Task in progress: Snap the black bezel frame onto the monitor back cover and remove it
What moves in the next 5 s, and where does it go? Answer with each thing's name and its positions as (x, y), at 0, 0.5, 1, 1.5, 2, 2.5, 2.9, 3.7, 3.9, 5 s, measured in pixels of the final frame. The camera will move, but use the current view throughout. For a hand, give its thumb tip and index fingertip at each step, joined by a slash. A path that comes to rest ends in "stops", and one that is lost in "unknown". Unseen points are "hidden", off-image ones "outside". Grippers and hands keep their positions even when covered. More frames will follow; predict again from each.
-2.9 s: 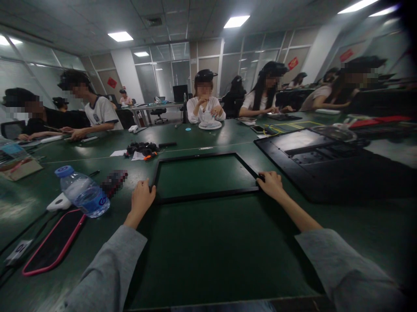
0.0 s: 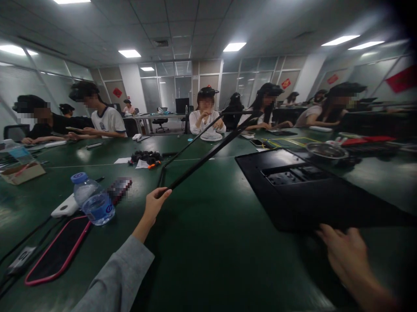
black bezel frame: (202, 149) (201, 142) (210, 160) (210, 173) (211, 177) (209, 178) (210, 176) (209, 179) stops
black monitor back cover: hidden (222, 184) (211, 179) stops
left hand: (172, 190)/(169, 189) (168, 187)/(164, 186) (174, 194)/(170, 192) (176, 202)/(174, 197) (176, 201)/(174, 198) (159, 191)/(156, 187) (158, 191)/(156, 189) (159, 188)/(158, 189) (160, 187)/(158, 190) outside

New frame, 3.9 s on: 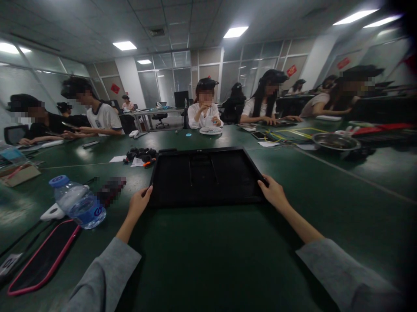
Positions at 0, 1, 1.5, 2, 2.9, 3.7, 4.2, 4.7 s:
left hand: (152, 187)/(151, 190) outside outside outside (152, 187)/(150, 186) (153, 187)/(152, 186) stops
right hand: (259, 180)/(258, 174) outside unknown

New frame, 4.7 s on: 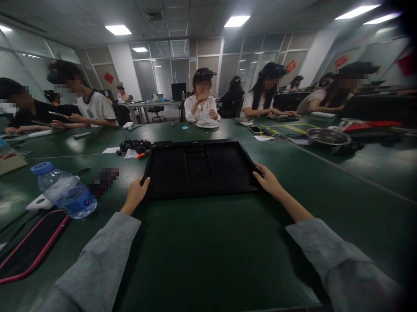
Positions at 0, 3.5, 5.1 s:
black bezel frame: (199, 168) (200, 170) (200, 178)
black monitor back cover: (199, 169) (313, 166) (313, 166)
right hand: (253, 171)/(251, 164) (256, 178)/(256, 172) unknown

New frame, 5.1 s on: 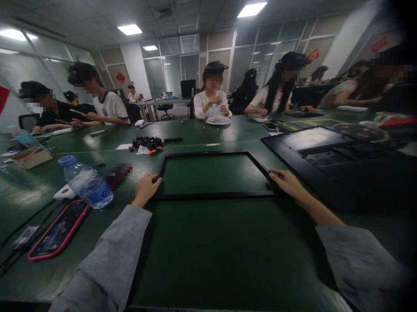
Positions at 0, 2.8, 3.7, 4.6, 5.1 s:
black bezel frame: (212, 175) (216, 151) (215, 163) stops
black monitor back cover: (339, 165) (339, 165) (339, 165) (213, 166) (213, 166)
left hand: (160, 178)/(158, 176) (175, 181)/(170, 178) (180, 189)/(176, 186) (163, 175)/(161, 172) (163, 172)/(161, 172)

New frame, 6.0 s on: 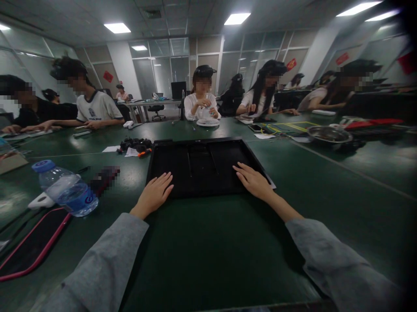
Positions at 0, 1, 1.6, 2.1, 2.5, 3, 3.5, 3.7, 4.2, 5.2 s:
left hand: (172, 187)/(174, 175) (170, 186)/(173, 176) (170, 185)/(170, 171) (170, 185)/(172, 174) (170, 185)/(169, 172) (163, 181)/(152, 162) (178, 193)/(180, 181) (178, 193)/(180, 181) (178, 192)/(180, 182) (186, 188)/(187, 179)
right hand: (237, 174)/(232, 163) (239, 174)/(236, 160) (240, 173)/(244, 155) (240, 173)/(241, 158) (240, 174)/(235, 166) (240, 174)/(235, 166) (242, 172)/(237, 160) (265, 164)/(261, 148) (247, 173)/(244, 159) (241, 179)/(232, 175)

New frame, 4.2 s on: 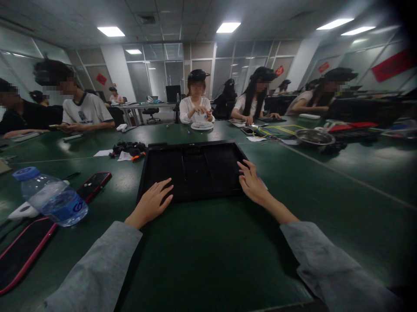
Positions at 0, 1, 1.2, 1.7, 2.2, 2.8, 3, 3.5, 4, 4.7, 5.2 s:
left hand: (172, 197)/(174, 186) (180, 192)/(181, 183) (179, 193)/(181, 182) (179, 193)/(181, 182) (179, 192)/(180, 180) (179, 193)/(180, 179) (179, 192)/(178, 177) (179, 193)/(178, 179) (147, 181)/(139, 169) (146, 183)/(145, 183) (146, 183)/(144, 183)
right hand: (240, 176)/(237, 162) (235, 182)/(225, 178) (233, 181)/(228, 167) (233, 182)/(225, 177) (234, 182)/(225, 174) (233, 182)/(227, 168) (233, 181)/(227, 168) (233, 181)/(227, 169) (235, 180)/(226, 175) (252, 173)/(251, 165) (252, 174)/(251, 166)

